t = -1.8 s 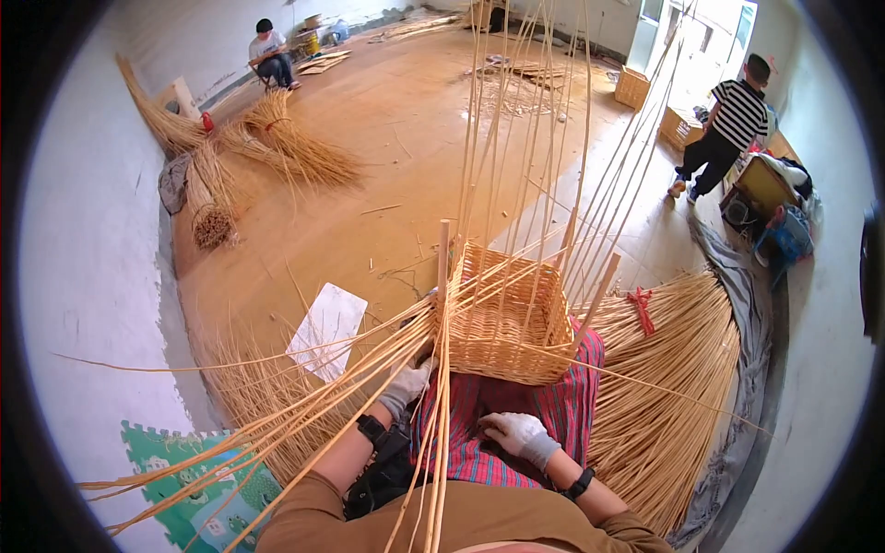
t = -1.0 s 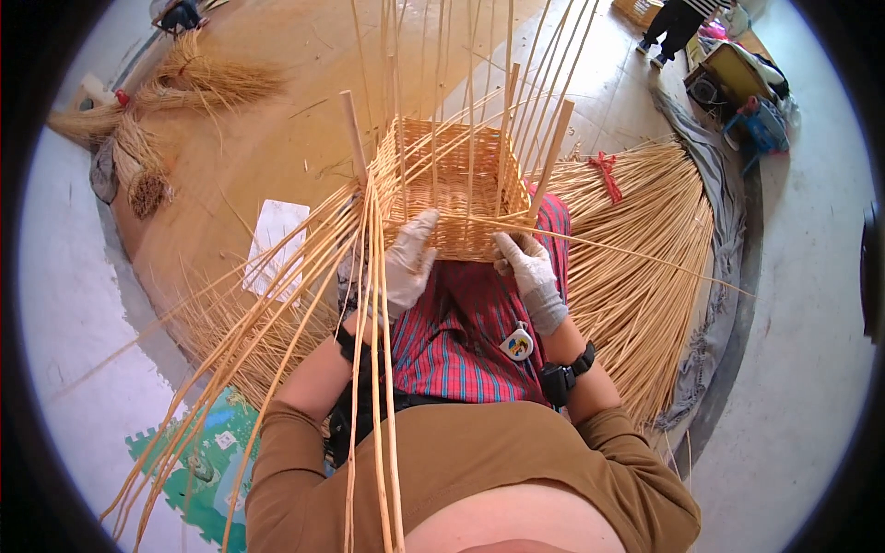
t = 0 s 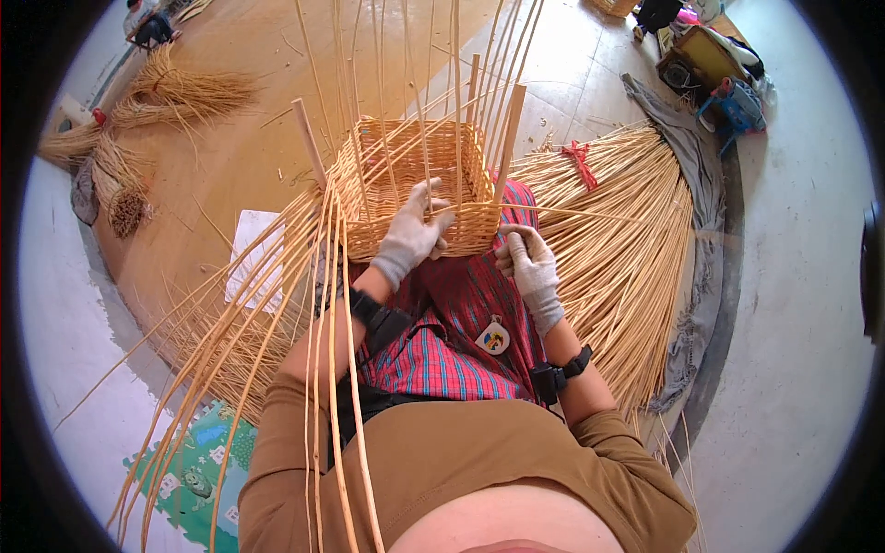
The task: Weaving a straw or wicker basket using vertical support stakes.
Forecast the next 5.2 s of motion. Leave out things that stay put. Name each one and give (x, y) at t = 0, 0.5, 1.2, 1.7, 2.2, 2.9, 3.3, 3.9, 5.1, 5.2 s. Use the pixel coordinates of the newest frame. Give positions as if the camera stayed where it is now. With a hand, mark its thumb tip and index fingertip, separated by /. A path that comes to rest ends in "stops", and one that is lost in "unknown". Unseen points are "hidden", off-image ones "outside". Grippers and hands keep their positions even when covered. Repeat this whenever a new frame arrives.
left hand: (452, 211)/(443, 192) (347, 271)/(342, 249) (316, 354)/(315, 315) (261, 247)/(276, 225) (372, 247)/(367, 224) (382, 216)/(358, 205) (373, 205)/(361, 193) (428, 204)/(426, 207) (485, 197)/(466, 152) (491, 191)/(477, 140)
right hand: (512, 233)/(508, 224) (365, 310)/(350, 297) (322, 399)/(306, 372) (489, 168)/(470, 201) (486, 205)/(486, 196) (449, 198)/(446, 187) (481, 172)/(508, 145) (439, 127)/(434, 83) (600, 177)/(600, 167) (605, 166)/(603, 152)

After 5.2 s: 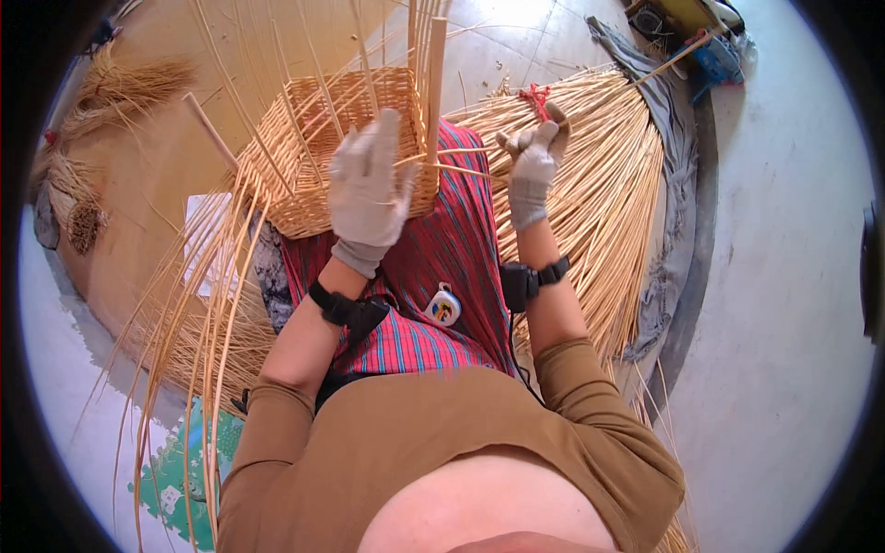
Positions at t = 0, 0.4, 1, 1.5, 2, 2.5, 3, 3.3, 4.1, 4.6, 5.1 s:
partly woven wicker basket with upright stakes: (340, 152) (336, 158) (339, 148) (337, 153) (370, 109) (381, 104) (373, 91) (364, 157) (351, 163) (357, 170) (334, 162)
left hand: (416, 162)/(389, 109) (438, 184)/(411, 127) (462, 42)/(467, 43) (262, 219)/(249, 212) (307, 90)/(278, 81) (313, 85)/(310, 102) (291, 110)/(278, 112) (288, 193)/(269, 190) (297, 220)/(276, 202) (297, 259)/(282, 225) (287, 240)/(280, 214)
right hand: (552, 122)/(550, 106) (348, 244)/(331, 220) (422, 142)/(438, 135) (391, 133)/(412, 124) (438, 42)/(447, 43) (455, 48)/(464, 58) (453, 29)/(472, 42) (430, 115)/(455, 121) (390, 206)/(393, 150) (320, 342)/(282, 348) (406, 145)/(409, 137)

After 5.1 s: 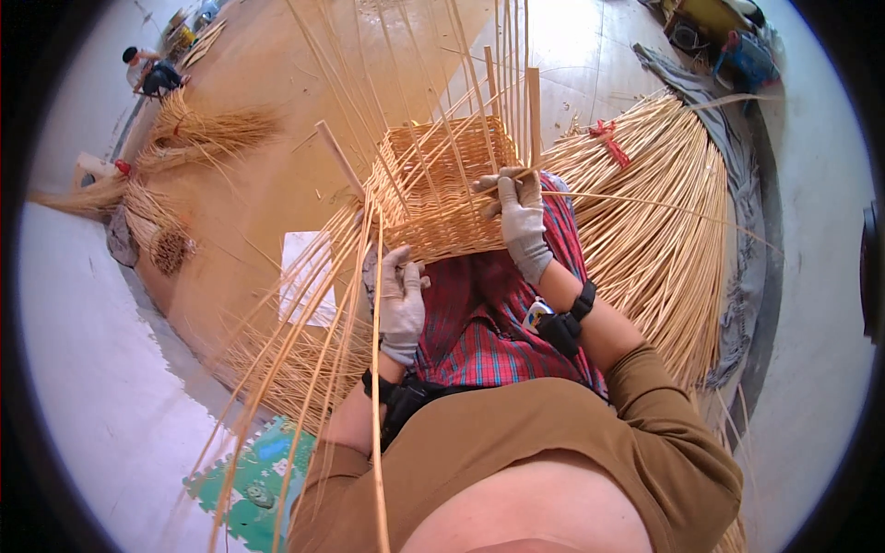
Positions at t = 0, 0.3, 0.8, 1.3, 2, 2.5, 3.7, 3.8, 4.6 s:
partly woven wicker basket with upright stakes: (442, 189) (448, 190) (445, 196) (455, 192) (464, 194) (457, 190) stops
left hand: (399, 260)/(390, 239) (437, 210)/(439, 197) (440, 203)/(441, 215) (481, 188)/(479, 198) (366, 270)/(356, 251) (316, 239)/(334, 221) (409, 230)/(408, 224) (411, 232)/(410, 225) (469, 182)/(447, 173)
right hand: (499, 177)/(501, 170) (441, 150)/(433, 124) (514, 202)/(510, 192) (483, 118)/(480, 83) (414, 288)/(404, 265) (472, 240)/(471, 236) (493, 170)/(498, 146) (515, 181)/(517, 164) (554, 168)/(550, 161)

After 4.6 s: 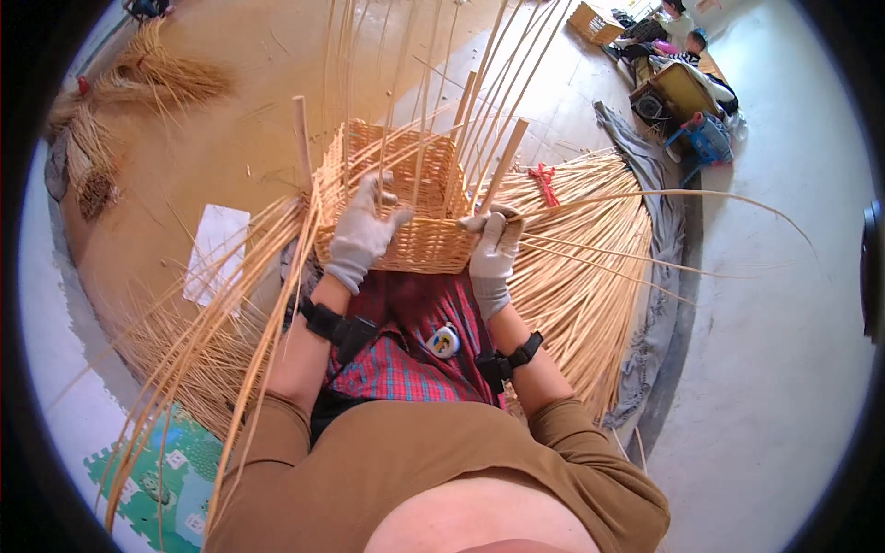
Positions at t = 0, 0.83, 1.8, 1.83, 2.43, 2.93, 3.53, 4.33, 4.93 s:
partly woven wicker basket with upright stakes: (396, 196) (390, 197) (409, 204) (411, 206) (398, 200) (419, 202) (404, 200) (396, 196) (390, 199)
left hand: (410, 198)/(390, 183) (453, 214)/(446, 217) (312, 256)/(314, 229) (312, 255)/(315, 228) (312, 258)/(305, 221) (321, 255)/(312, 211) (348, 255)/(349, 226) (361, 237)/(352, 193) (366, 224)/(362, 201)
right hand: (498, 204)/(496, 196) (478, 195)/(499, 160) (331, 196)/(369, 159) (326, 175)/(375, 144) (324, 160)/(365, 138) (325, 139)/(355, 114) (433, 220)/(417, 213) (438, 233)/(443, 227) (446, 220)/(452, 216)

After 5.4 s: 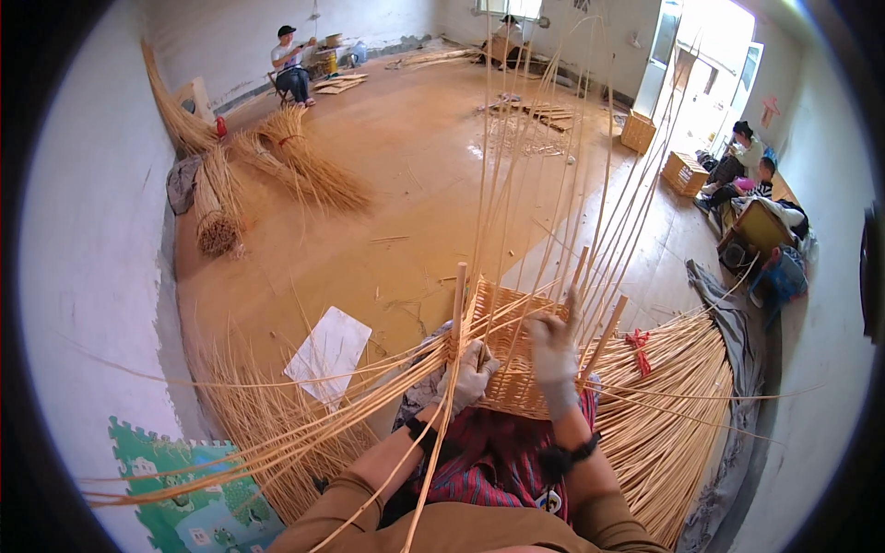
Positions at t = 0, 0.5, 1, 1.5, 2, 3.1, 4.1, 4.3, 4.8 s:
partly woven wicker basket with upright stakes: (519, 353) (523, 349) (530, 353) (522, 356) (525, 359) (522, 354) (516, 356) (540, 353) (539, 349)
left hand: (494, 357)/(484, 358) (504, 348)/(483, 356) (539, 369)/(536, 366) (552, 360)/(540, 364) (413, 376)/(414, 362) (473, 374)/(459, 353) (469, 358)/(469, 351) (479, 366)/(477, 356) (525, 355)/(518, 365)
right hand: (537, 324)/(565, 294) (557, 395)/(560, 388) (588, 381)/(598, 373) (574, 407)/(587, 391) (507, 408)/(511, 391) (564, 374)/(563, 362) (544, 322)/(560, 299) (601, 379)/(602, 375) (549, 303)/(565, 273)

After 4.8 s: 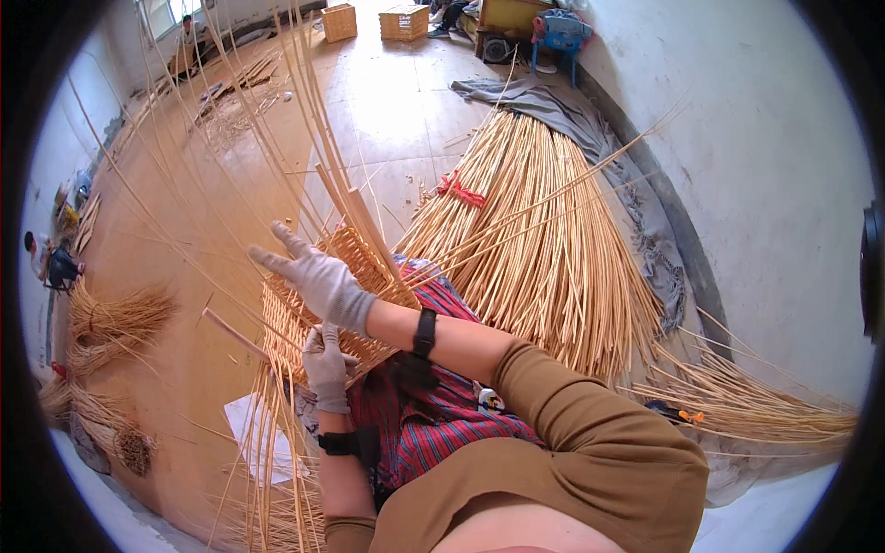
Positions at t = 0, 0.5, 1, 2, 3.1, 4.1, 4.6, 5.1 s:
partly woven wicker basket with upright stakes: (336, 307) (325, 320) (331, 324) (327, 327) (323, 327) (337, 322) (341, 311) (341, 313)
left hand: (331, 322)/(337, 334) (327, 321)/(320, 343) (363, 300)/(367, 312) (357, 309)/(345, 285) (373, 255)/(352, 232) (316, 399)/(303, 393) (302, 386)/(278, 374) (315, 393)/(294, 375)
right hand: (290, 277)/(271, 244) (371, 305)/(365, 297) (352, 246)/(329, 220) (363, 304)/(353, 270) (365, 282)/(368, 266) (259, 337)/(299, 299) (265, 332)/(257, 313) (289, 329)/(281, 319)

